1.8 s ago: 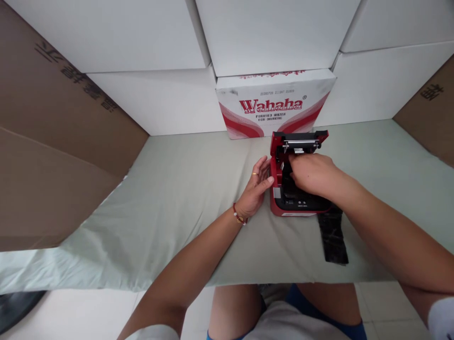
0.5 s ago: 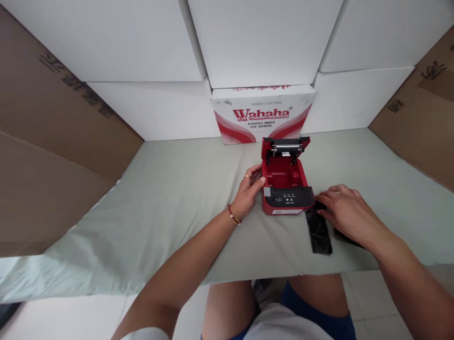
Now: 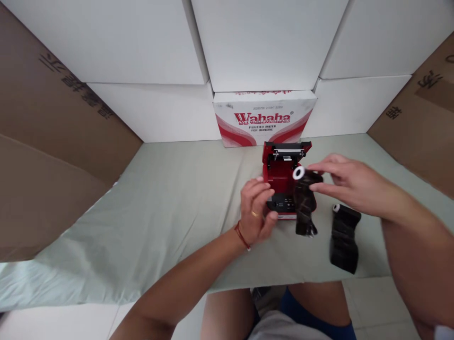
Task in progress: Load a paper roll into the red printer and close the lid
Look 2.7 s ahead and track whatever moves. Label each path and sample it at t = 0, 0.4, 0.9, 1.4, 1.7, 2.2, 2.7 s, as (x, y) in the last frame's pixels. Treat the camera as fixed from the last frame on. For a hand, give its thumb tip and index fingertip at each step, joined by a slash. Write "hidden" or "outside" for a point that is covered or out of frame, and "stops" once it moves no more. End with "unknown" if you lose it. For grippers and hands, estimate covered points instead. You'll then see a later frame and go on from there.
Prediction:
black paper roll with white core: (305, 191) (282, 178) (279, 177) (282, 181) stops
left hand: (276, 213)/(276, 190) (289, 218)/(302, 205) (290, 218)/(302, 207) (292, 221)/(311, 211) (293, 221)/(312, 211) (284, 214)/(291, 191) (269, 195)/(259, 165)
right hand: (314, 182)/(307, 168) (289, 177)/(281, 171) (287, 174)/(282, 171) (318, 145)/(312, 144) (309, 146)/(303, 135) (317, 183)/(297, 183) (312, 202)/(296, 192)

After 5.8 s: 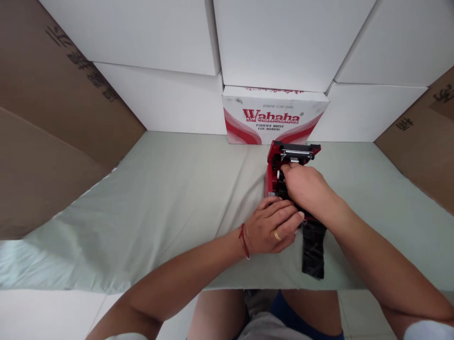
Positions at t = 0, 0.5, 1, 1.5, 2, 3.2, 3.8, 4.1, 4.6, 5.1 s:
black paper roll with white core: (284, 184) (281, 184) (285, 185) (285, 185) (285, 185) (285, 185) (285, 185) (283, 185) (282, 187) (326, 198)
left hand: (294, 234)/(309, 220) (290, 228)/(310, 220) (294, 226)/(305, 216) (293, 222)/(301, 217) (290, 227)/(299, 209) (275, 199)/(265, 162) (266, 187)/(263, 165) (269, 187)/(267, 168) stops
right hand: (289, 176)/(285, 175) (281, 176)/(278, 173) (314, 164)/(305, 168) (319, 156)/(311, 146) (322, 192)/(307, 189) (306, 219)/(298, 211) (305, 183)/(300, 193) (285, 182)/(286, 183) (289, 184)/(286, 183) (317, 185)/(309, 181)

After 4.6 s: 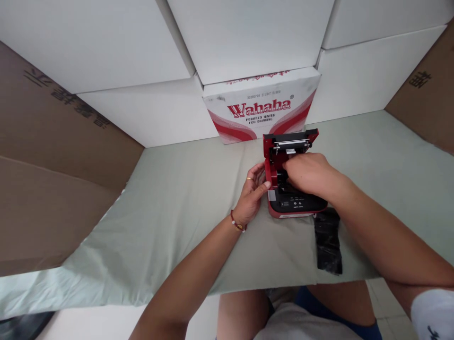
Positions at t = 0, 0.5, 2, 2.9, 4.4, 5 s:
red and black printer: (292, 185) (290, 184) (292, 182) (297, 182) (311, 177) (301, 182)
black paper roll with white core: (285, 179) (330, 186) (383, 247) stops
black paper roll with white core: (328, 239) (328, 239) (285, 175) (323, 235) stops
left hand: (270, 182)/(265, 165) (271, 181)/(266, 165) (294, 218)/(308, 206) (299, 225)/(321, 221) (271, 195)/(258, 164) (275, 195)/(258, 159)
right hand: (292, 175)/(289, 174) (317, 174)/(310, 170) (287, 170)/(285, 173) (326, 171)/(308, 160) (321, 217)/(307, 204) (313, 217)/(306, 215)

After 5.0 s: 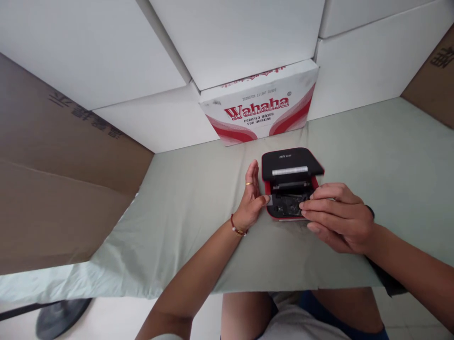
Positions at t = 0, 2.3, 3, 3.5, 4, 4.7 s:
red and black printer: (291, 186) (279, 188) (279, 188) (279, 188) (283, 186) (287, 183)
black paper roll with white core: (383, 272) (339, 221) (282, 219) (293, 183) (285, 174) (283, 180)
left hand: (272, 197)/(256, 161) (258, 180)/(259, 176) (272, 221)/(286, 199) (286, 238)/(295, 225) (293, 229)/(305, 214) (291, 227)/(306, 215)
right hand: (309, 221)/(301, 219) (324, 215)/(309, 197) (287, 217)/(265, 203) (297, 178)/(287, 167) (292, 169)/(289, 167) (314, 128)/(311, 117)

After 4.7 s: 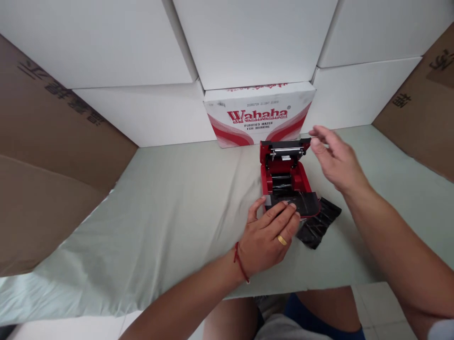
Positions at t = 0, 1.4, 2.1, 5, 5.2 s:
left hand: (287, 229)/(303, 217) (267, 202)/(264, 180) (269, 196)/(254, 166) (262, 193)/(262, 177) (257, 194)/(256, 179)
right hand: (313, 140)/(310, 130) (320, 194)/(304, 191) (307, 219)/(298, 215) unknown

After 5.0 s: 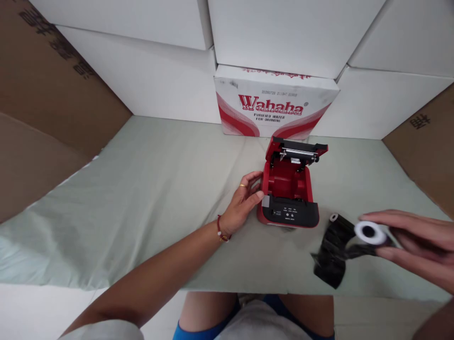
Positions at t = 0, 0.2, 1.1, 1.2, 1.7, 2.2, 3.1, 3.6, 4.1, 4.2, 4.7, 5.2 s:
left hand: (259, 191)/(261, 174) (253, 192)/(255, 175) (283, 236)/(304, 222) (286, 238)/(307, 224) (292, 232)/(305, 229) (294, 238)/(306, 235) (270, 186)/(270, 150) (271, 190)/(269, 154) (271, 204)/(266, 155) (271, 205)/(266, 155) (271, 205)/(268, 155) (259, 173)/(261, 158)

